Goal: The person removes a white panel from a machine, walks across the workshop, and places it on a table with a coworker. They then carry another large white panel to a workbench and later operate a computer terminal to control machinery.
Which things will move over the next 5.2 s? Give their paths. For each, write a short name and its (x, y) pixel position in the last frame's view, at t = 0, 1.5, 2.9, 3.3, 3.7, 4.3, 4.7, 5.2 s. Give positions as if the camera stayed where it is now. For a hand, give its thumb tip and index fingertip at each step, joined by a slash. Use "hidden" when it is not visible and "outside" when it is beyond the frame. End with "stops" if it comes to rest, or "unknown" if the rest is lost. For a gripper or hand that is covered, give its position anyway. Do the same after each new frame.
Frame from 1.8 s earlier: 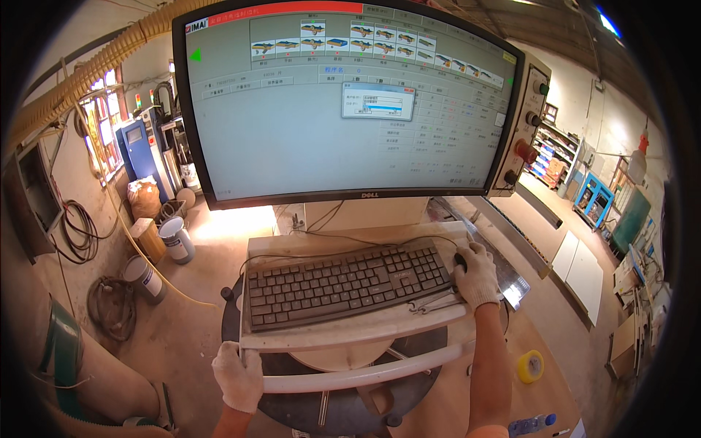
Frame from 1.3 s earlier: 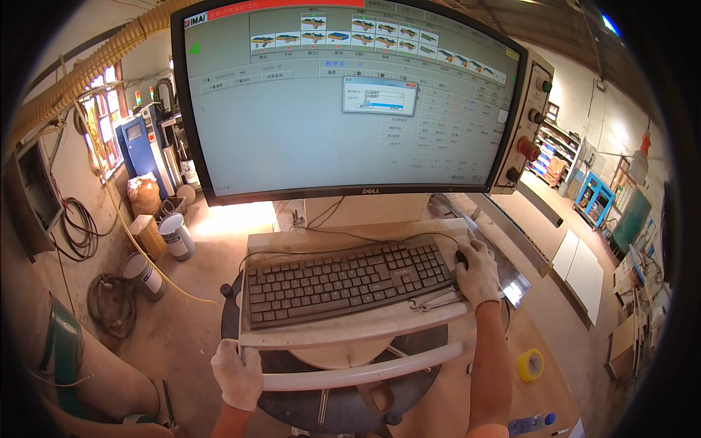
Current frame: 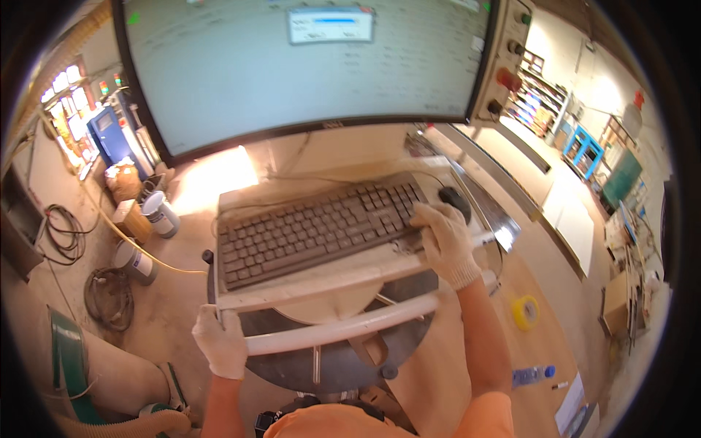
right hand: (431, 229)/(420, 207) (449, 207)/(451, 181) (450, 207)/(448, 189) stops

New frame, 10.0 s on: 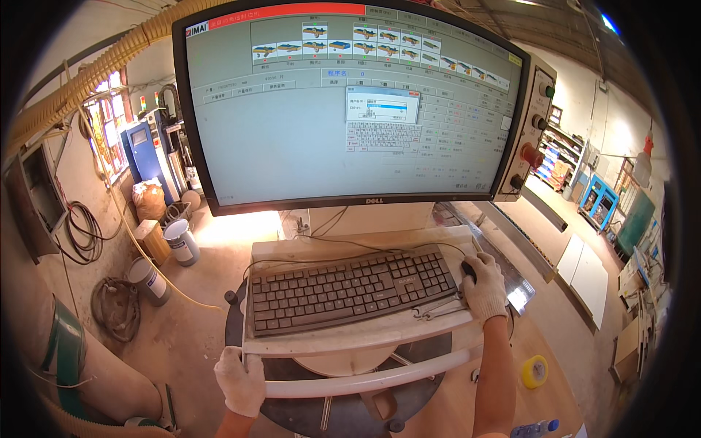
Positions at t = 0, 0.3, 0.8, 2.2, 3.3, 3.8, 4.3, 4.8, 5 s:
right hand: (470, 276)/(469, 259) (470, 276)/(469, 259) (470, 276)/(469, 259) (469, 275)/(469, 259) (469, 275)/(469, 259) (469, 276)/(469, 259) (464, 274)/(468, 254) (441, 284)/(456, 250) (443, 281)/(457, 250)

